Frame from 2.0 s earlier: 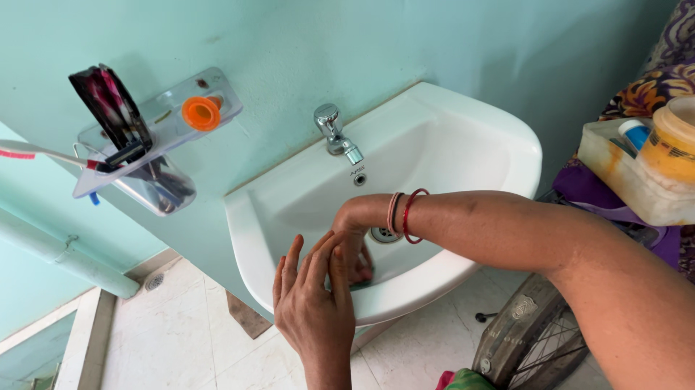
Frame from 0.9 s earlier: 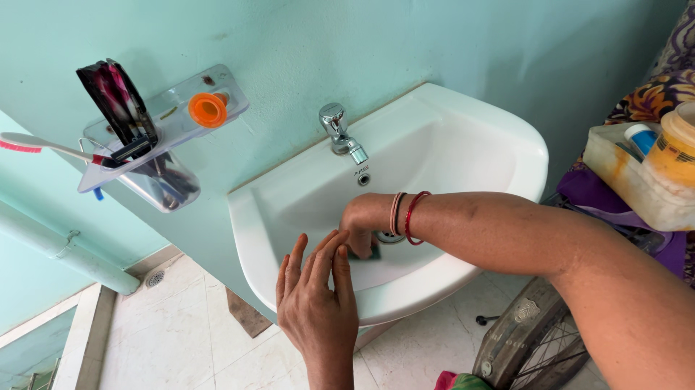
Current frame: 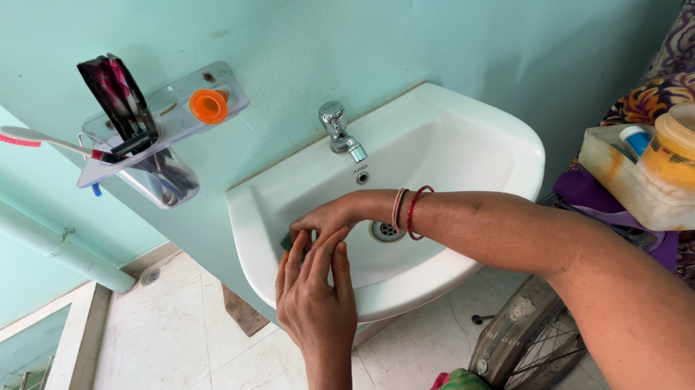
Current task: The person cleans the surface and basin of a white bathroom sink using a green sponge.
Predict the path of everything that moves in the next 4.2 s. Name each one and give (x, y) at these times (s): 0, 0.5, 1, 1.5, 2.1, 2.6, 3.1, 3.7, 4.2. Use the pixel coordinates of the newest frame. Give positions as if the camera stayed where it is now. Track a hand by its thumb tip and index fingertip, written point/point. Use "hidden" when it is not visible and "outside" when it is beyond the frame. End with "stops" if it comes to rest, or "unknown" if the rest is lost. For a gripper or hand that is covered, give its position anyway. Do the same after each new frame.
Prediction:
green scouring sponge: (289, 241) hidden hidden hidden hidden hidden hidden hidden (333, 220)
right hand: (316, 258)/(307, 249) (322, 265)/(311, 262) (331, 272)/(330, 275) (337, 272)/(332, 267) (330, 267)/(325, 266) (331, 267)/(330, 271) (332, 270)/(333, 265) (323, 259)/(322, 252) (348, 228)/(337, 215)

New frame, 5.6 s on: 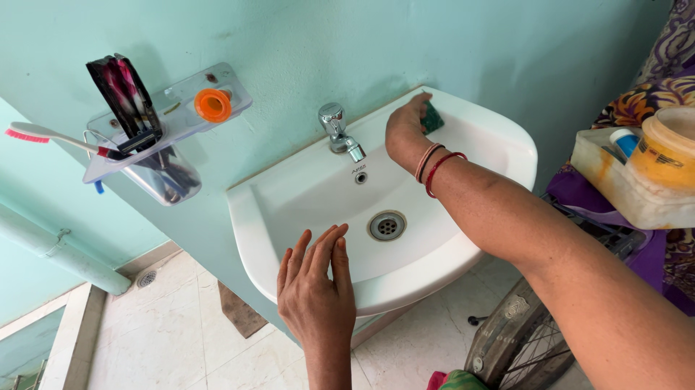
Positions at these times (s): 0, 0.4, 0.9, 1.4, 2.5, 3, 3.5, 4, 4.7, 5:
green scouring sponge: (431, 118) (402, 165) (336, 181) (326, 195) (305, 166) (260, 208) (243, 199) (247, 228) (436, 268) (502, 173)
left hand: (336, 240)/(342, 234) (336, 241)/(340, 234) (338, 242)/(341, 235) (336, 242)/(341, 235) (337, 243)/(340, 235) (338, 244)/(341, 236) (336, 244)/(341, 233) (334, 246)/(303, 225) (324, 254)/(287, 221) (350, 249)/(338, 226)
right hand: (431, 158)/(423, 138) (407, 162)/(405, 157) (361, 183)/(336, 178) (346, 200)/(327, 193) (334, 184)/(311, 161) (303, 209)/(262, 203) (269, 197)/(244, 197) (258, 223)/(243, 229) (437, 265)/(433, 266) (499, 176)/(493, 175)

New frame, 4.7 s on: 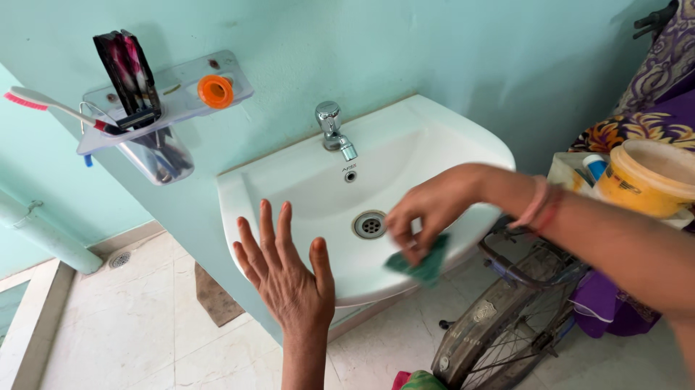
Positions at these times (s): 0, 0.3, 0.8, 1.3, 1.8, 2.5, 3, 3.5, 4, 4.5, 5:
green scouring sponge: (420, 262) (486, 180) (459, 122) (425, 114) (408, 139) (364, 171) (414, 168) (402, 188) (357, 203) (344, 181) (355, 205)
left hand: (318, 240)/(284, 207) (342, 238)/(331, 217) (358, 241)/(352, 230) (367, 241)/(356, 229) (356, 241)/(349, 227) (351, 238)/(346, 226) (350, 239)/(347, 232) stops
right hand: (421, 260)/(417, 260) (482, 182)/(477, 181) (462, 120)/(458, 117) (422, 118)/(412, 110) (404, 142)/(398, 132) (371, 166)/(360, 167) (403, 160)/(407, 159) (395, 189)/(392, 186) (377, 197)/(352, 198) (367, 177)/(345, 172) (371, 199)/(352, 200)

